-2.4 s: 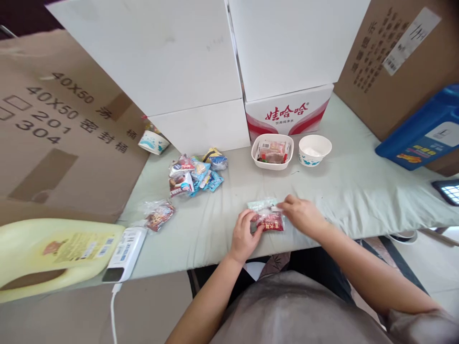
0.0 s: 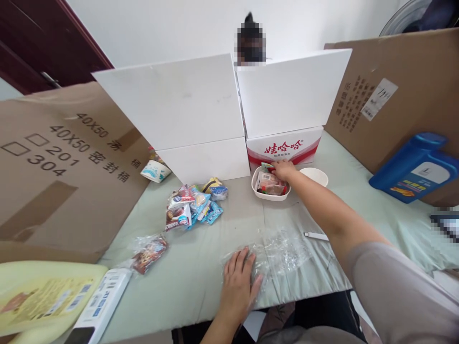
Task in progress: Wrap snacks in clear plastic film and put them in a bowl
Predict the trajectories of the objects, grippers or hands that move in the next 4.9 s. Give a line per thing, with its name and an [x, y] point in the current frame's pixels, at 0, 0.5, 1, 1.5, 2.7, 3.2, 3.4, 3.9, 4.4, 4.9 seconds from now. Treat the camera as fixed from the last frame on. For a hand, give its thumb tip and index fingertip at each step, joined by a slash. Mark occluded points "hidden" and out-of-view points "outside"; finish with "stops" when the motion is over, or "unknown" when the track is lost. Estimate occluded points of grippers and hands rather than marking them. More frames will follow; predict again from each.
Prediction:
clear plastic film: [269, 256] [244, 259] [267, 265] [254, 276] [266, 266] [262, 268] [264, 269] [265, 272] [265, 275] [266, 280]
left hand: [255, 273]/[254, 256] [255, 274]/[254, 254] [269, 290]/[279, 262] [231, 266]/[232, 257] [233, 267]/[232, 259] [225, 259]/[223, 254] [230, 257]/[230, 249] [279, 288]/[279, 258] [257, 288]/[255, 258] [235, 315]/[237, 290]
right hand: [272, 170]/[271, 164] [269, 249]/[257, 232] [282, 268]/[270, 250] [302, 295]/[287, 262] [299, 250]/[300, 236] [305, 261]/[296, 253] [304, 262]/[295, 254] [308, 262]/[296, 249] [291, 299]/[289, 253] [311, 296]/[296, 290]

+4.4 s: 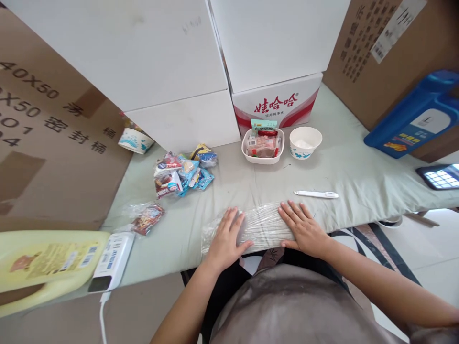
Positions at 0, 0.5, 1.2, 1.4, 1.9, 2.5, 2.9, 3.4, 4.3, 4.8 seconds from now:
clear plastic film: [257, 228] [258, 232] [257, 218] [256, 217] [257, 223] [259, 216] [251, 214] [252, 214] [256, 220] [250, 219]
left hand: [250, 238]/[247, 216] [231, 259]/[232, 241] [218, 217]/[215, 209] [239, 224]/[237, 209] [244, 233]/[241, 222] [264, 244]/[276, 241] [253, 240]/[264, 237] [252, 220]/[250, 221] [252, 225]/[254, 210] [247, 220]/[248, 211]
right hand: [280, 244]/[279, 209] [297, 241]/[284, 237] [295, 212]/[294, 201] [274, 227]/[272, 208] [294, 240]/[284, 224] [281, 228]/[270, 223] [250, 206]/[246, 201] [252, 201]/[253, 195] [266, 230]/[260, 232] [247, 212]/[250, 209]

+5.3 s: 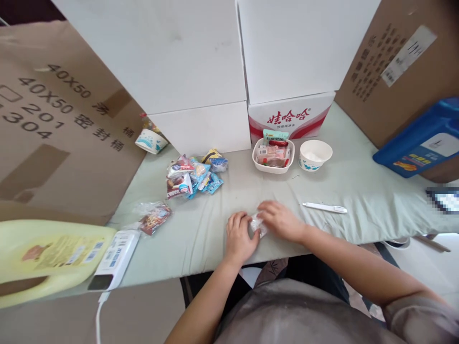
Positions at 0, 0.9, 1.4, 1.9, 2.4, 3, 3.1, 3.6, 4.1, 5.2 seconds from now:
white and red snack packet: [181, 165] [181, 165] [181, 166] [194, 167] [263, 218] [261, 217] [267, 216] [265, 219] [266, 217] [253, 170]
clear plastic film: hidden hidden [181, 166] [194, 167] [263, 218] [264, 217] [269, 217] [262, 217] [259, 213] [263, 220]
left hand: [254, 229]/[252, 220] [252, 228]/[254, 224] [182, 175]/[178, 161] [183, 168]/[186, 170] [251, 220]/[252, 215] [269, 232]/[269, 219] [278, 240]/[288, 229] [241, 219]/[242, 214] [247, 230]/[256, 222] [249, 179]/[246, 171]
right hand: [265, 219]/[260, 217] [305, 157]/[307, 157] [322, 208]/[318, 202] [322, 211]/[316, 203] [286, 225]/[276, 217] [318, 213]/[312, 209] [309, 220]/[301, 214] [284, 230]/[279, 219] [278, 213]/[277, 201] [284, 218]/[282, 209]

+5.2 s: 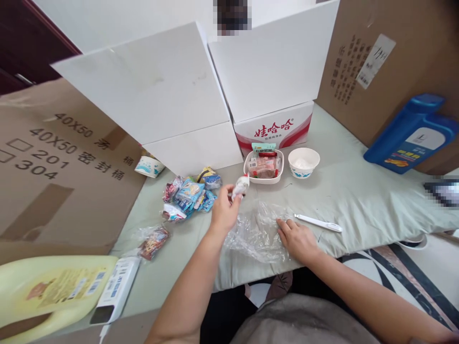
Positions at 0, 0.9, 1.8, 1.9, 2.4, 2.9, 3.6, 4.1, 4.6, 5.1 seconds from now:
white and red snack packet: [241, 186] [268, 160] stops
clear plastic film: [260, 234] [262, 244] [263, 254] [263, 254] [260, 240] [262, 230] [255, 237] [256, 238] [261, 244] [263, 240]
left hand: [239, 195]/[236, 188] [261, 231]/[264, 227] [228, 262]/[232, 266] [230, 256]/[236, 258] [229, 237]/[230, 238] [244, 233]/[245, 227] [262, 256]/[252, 228] [259, 259]/[247, 229] [235, 273]/[238, 269] [231, 240]/[232, 238]
right hand: [280, 231]/[277, 220] [282, 230]/[279, 221] [296, 243]/[289, 239] [294, 245]/[283, 236] [291, 227]/[288, 221] [288, 228]/[286, 216] [279, 213]/[273, 211] [260, 251]/[252, 228] [295, 267]/[285, 240] [294, 231]/[291, 230]

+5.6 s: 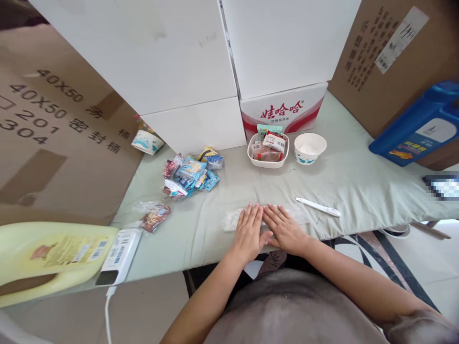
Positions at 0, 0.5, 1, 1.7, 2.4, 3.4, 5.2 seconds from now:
clear plastic film: [263, 219] [260, 221] [278, 223] [274, 212] [274, 208] [268, 202] hidden
white paper cup with blue print: [310, 148] [310, 148] [310, 148] [310, 148] [310, 148] [310, 148] [337, 102]
left hand: [268, 230]/[263, 210] [266, 238]/[265, 225] [276, 246]/[284, 237] [273, 236]/[274, 230] [269, 207]/[271, 209] [258, 193]/[262, 190] [262, 195]/[264, 196]
right hand: [263, 240]/[260, 214] [293, 246]/[289, 223] [298, 243]/[287, 245] [272, 193]/[273, 184] [275, 217]/[272, 202] [273, 208]/[269, 208] [315, 126]/[323, 116]

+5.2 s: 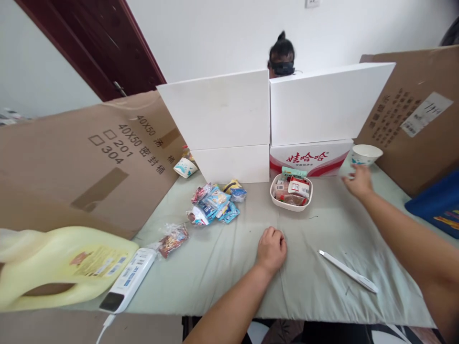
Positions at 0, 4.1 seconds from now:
left hand: [281, 240]/[284, 241] [195, 173]/[194, 165]

